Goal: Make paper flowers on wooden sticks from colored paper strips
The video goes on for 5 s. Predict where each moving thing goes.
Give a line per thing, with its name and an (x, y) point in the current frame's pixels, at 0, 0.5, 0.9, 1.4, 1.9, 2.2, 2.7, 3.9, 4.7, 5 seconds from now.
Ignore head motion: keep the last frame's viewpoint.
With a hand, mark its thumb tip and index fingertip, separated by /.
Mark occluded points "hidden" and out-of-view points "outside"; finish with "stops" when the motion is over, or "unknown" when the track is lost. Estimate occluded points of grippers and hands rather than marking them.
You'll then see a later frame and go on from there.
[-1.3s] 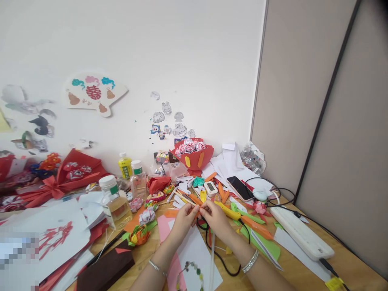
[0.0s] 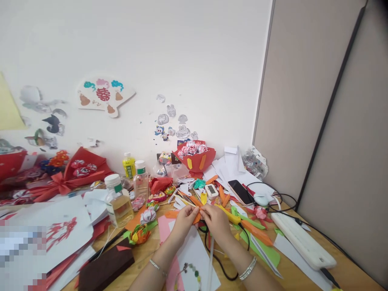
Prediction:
orange paper strip: (198, 215) (198, 216) (199, 217) (201, 214) (200, 213) (200, 210) (192, 203) (199, 207) stops
thin wooden stick: (190, 203) (191, 204) (192, 205) (194, 207) (191, 206) (191, 204) (205, 208) hidden hidden (208, 226)
left hand: (201, 206)/(198, 215) (201, 206)/(199, 215) (202, 208)/(200, 214) (203, 208)/(201, 207) (202, 207)/(201, 212) (201, 208)/(201, 209) (180, 195)/(178, 193) (199, 206)/(200, 203) (199, 215)/(202, 212) (202, 209)/(205, 209)
right hand: (203, 211)/(200, 216) (202, 211)/(201, 218) (201, 212)/(202, 217) (202, 210)/(202, 216) (202, 212)/(202, 215) (204, 210)/(204, 208) (208, 207)/(205, 208) (203, 211)/(201, 211) stops

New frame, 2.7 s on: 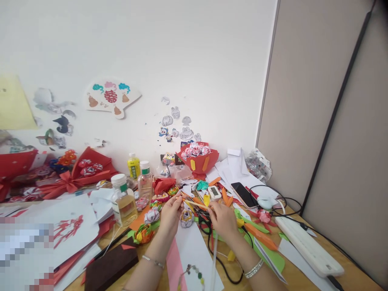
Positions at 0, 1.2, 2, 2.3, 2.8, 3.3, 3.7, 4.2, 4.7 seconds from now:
orange paper strip: (195, 204) (201, 208) (203, 210) (204, 208) (203, 208) (207, 211) (209, 212) (210, 209) (208, 217)
thin wooden stick: (208, 209) hidden hidden (213, 228) stops
left hand: (183, 195)/(181, 193) (203, 207)/(203, 204) (202, 216)/(205, 213) (205, 210)/(208, 210) (202, 211)/(203, 207) (205, 215)/(209, 217) (205, 214)/(209, 217) (202, 213)/(204, 216) (204, 212)/(204, 212)
right hand: (211, 208)/(208, 209) (206, 212)/(204, 212) (202, 212)/(202, 212) (206, 207)/(203, 210) (206, 209)/(205, 210) (209, 215)/(204, 212) (213, 212)/(209, 213) (219, 207)/(214, 202) (208, 210)/(200, 209)

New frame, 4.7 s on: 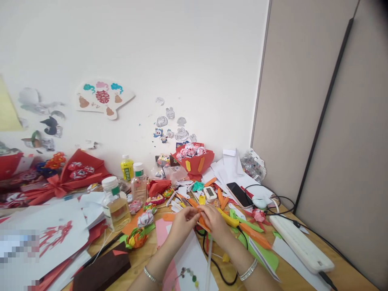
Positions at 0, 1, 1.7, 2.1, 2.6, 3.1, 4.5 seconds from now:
orange paper strip: (202, 219) (200, 220) (199, 221) (198, 222) (198, 223) (199, 226) (198, 227)
left hand: (199, 214)/(199, 214) (196, 216)/(200, 212) (196, 219)/(202, 214) (196, 219)/(202, 215) (197, 218)/(202, 219) (197, 219)/(199, 223) (197, 219)/(198, 223)
right hand: (202, 212)/(195, 211) (202, 215)/(199, 207) (204, 212)/(198, 209) (203, 215)/(199, 206) (201, 220)/(197, 208) (199, 223)/(196, 216) (199, 220)/(198, 224)

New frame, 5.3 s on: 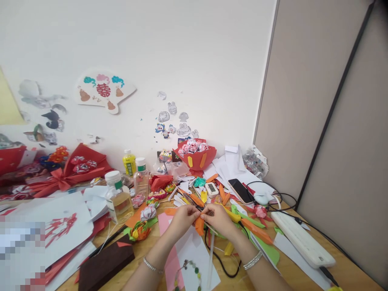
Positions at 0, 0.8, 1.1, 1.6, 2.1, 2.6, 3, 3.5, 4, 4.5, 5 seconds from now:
orange paper strip: (199, 223) (201, 222) (200, 224) (201, 221) (202, 219) (203, 217) (204, 215) stops
left hand: (200, 213)/(199, 218) (203, 212)/(201, 216) (204, 212)/(198, 218) (204, 212)/(199, 215) (203, 211)/(201, 213) (202, 214)/(200, 209) (203, 210)/(201, 212) (205, 212)/(202, 216) (205, 211)/(201, 216) (205, 208)/(200, 216) (205, 210)/(198, 215)
right hand: (201, 216)/(202, 218) (201, 214)/(202, 218) (201, 215)/(201, 218) (201, 210)/(203, 220) (201, 212)/(201, 215) (200, 211)/(200, 211) (202, 209)/(201, 209) (202, 210)/(200, 208) (202, 209)/(203, 209) (202, 208)/(204, 208) (201, 208)/(201, 211)

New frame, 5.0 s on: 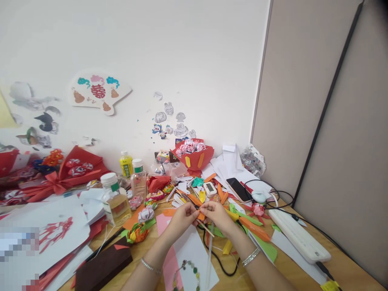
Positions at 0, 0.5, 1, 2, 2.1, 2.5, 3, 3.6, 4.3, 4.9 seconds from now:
orange paper strip: (201, 214) (200, 215) (200, 213) (201, 209) (201, 209) (202, 210) (201, 208) (200, 208) (207, 204) (199, 207)
multicolored paper flower: hidden hidden hidden hidden hidden hidden hidden hidden (183, 212) (195, 213)
left hand: (203, 210)/(196, 215) (202, 211)/(196, 217) (203, 210)/(199, 219) (201, 211)/(198, 219) (201, 211)/(198, 220) (202, 211)/(199, 220) (203, 208)/(201, 218) (202, 208)/(199, 221) (184, 219)/(184, 208) (192, 219)/(198, 206)
right hand: (200, 209)/(200, 211) (199, 211)/(199, 210) (200, 211)/(200, 212) (202, 208)/(198, 205) (201, 208)/(199, 206) (203, 209)/(202, 212) (202, 207)/(201, 210) (202, 208)/(200, 212) (208, 202)/(205, 205) (201, 208)/(196, 214)

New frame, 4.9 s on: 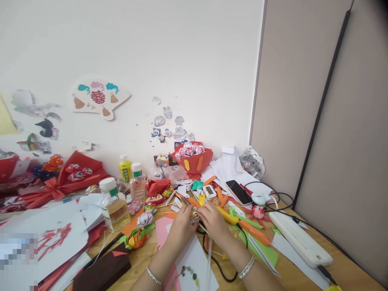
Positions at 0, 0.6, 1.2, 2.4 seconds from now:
right hand: (200, 212)/(196, 218) (200, 212)/(195, 217) (201, 213)/(195, 209) (199, 213)/(199, 211)

